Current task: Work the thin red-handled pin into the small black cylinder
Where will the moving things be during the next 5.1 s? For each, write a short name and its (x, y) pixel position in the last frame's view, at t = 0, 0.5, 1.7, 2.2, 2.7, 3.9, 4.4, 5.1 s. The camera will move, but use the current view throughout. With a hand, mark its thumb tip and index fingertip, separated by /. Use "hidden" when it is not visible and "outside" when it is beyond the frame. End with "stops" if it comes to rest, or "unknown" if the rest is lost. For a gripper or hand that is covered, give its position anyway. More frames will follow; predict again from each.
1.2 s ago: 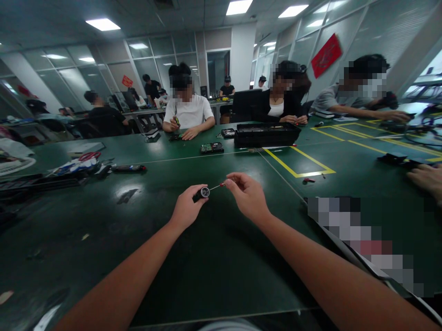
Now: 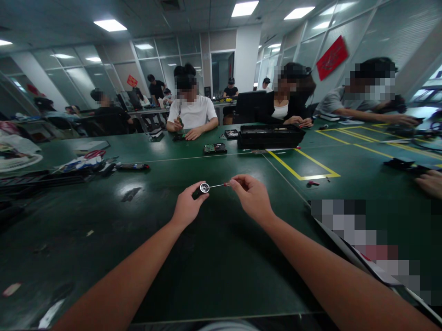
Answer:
thin red-handled pin: (225, 185) (224, 185) (230, 188) (230, 189) (229, 190) (236, 188) (237, 184) (238, 182)
small black cylinder: (202, 189) (202, 189) (209, 194) (209, 196) (208, 195) (214, 197) (213, 197) (216, 199)
left hand: (206, 194)/(205, 181) (206, 193)/(204, 181) (212, 199)/(214, 187) (212, 201)/(214, 188) (211, 200)/(213, 188) (214, 199)/(218, 187) (215, 201)/(218, 189) (221, 206)/(223, 191)
right hand: (231, 181)/(229, 183) (230, 182)/(229, 184) (235, 180)/(230, 181) (232, 183)/(229, 178) (234, 183)/(230, 182) (245, 172)/(240, 180) (246, 172)/(241, 178) (248, 171)/(244, 176)

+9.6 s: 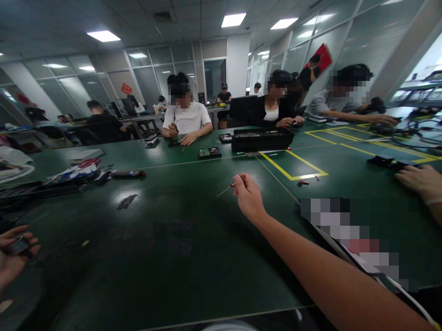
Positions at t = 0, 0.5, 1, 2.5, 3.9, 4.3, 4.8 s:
thin red-handled pin: (230, 188) (231, 187) (231, 187) (232, 187) (225, 192) stops
small black cylinder: hidden hidden (49, 230) (212, 202) (207, 199) stops
right hand: (236, 176)/(233, 182) (236, 176)/(233, 182) (236, 176)/(233, 182) (237, 175)/(235, 181) (230, 181)/(223, 180) (227, 184)/(219, 182) (230, 182)/(230, 168)

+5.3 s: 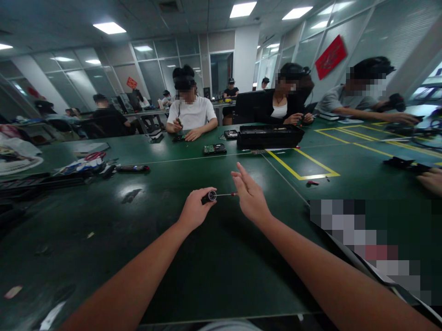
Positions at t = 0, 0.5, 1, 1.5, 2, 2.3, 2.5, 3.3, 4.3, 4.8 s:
right hand: (236, 182)/(237, 162) (238, 189)/(236, 163) (228, 189)/(226, 189) (230, 183)/(227, 190) (230, 181)/(226, 188) (228, 185)/(227, 181) (231, 180)/(228, 182) (235, 178)/(232, 180) (236, 176)/(234, 183) (237, 177)/(236, 179)

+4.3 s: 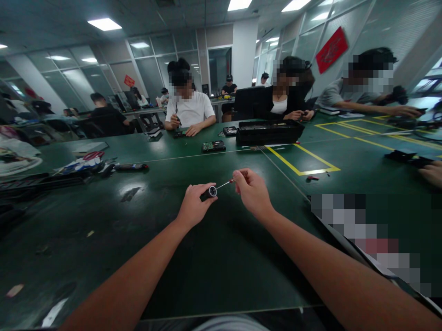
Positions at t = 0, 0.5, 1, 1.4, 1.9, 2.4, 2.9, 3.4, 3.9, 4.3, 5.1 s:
thin red-handled pin: (229, 182) (229, 183) (232, 182) (229, 183) (229, 183) (231, 181) (233, 180) (236, 176) (235, 176) (233, 179) (232, 180)
small black cylinder: (210, 192) (209, 192) (209, 192) (209, 192) (209, 191) (210, 192) (207, 190) (210, 188) (216, 187) (201, 186) (120, 206)
left hand: (214, 197)/(216, 185) (213, 196)/(215, 185) (214, 197)/(216, 184) (212, 195)/(215, 184) (213, 196)/(215, 183) (214, 198)/(215, 185) (213, 194)/(211, 182) (215, 192)/(214, 181) (222, 194)/(219, 192) (209, 188)/(206, 187) unknown
right hand: (235, 172)/(233, 179) (235, 173)/(235, 176) (241, 169)/(238, 175) (235, 172)/(232, 178) (236, 173)/(233, 178) (239, 172)/(236, 176) (240, 171)/(237, 174) (245, 168)/(241, 171) (243, 168)/(240, 172) (241, 170)/(237, 174) (239, 171)/(235, 175)

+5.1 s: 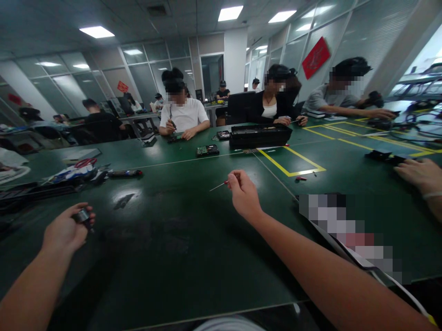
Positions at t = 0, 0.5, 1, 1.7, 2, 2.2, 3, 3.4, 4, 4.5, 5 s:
small black cylinder: (114, 214) (35, 237) (30, 239) (26, 241) (30, 240) (34, 239) (156, 199) (200, 190) (204, 196) stops
right hand: (231, 175)/(227, 179) (229, 176)/(226, 180) (229, 176)/(226, 180) (228, 177)/(225, 181) (228, 176)/(225, 181) (228, 177)/(225, 181) (221, 179)/(221, 184) (226, 178)/(223, 175) (222, 182)/(220, 181) (223, 180)/(223, 179) (219, 183)/(226, 187)

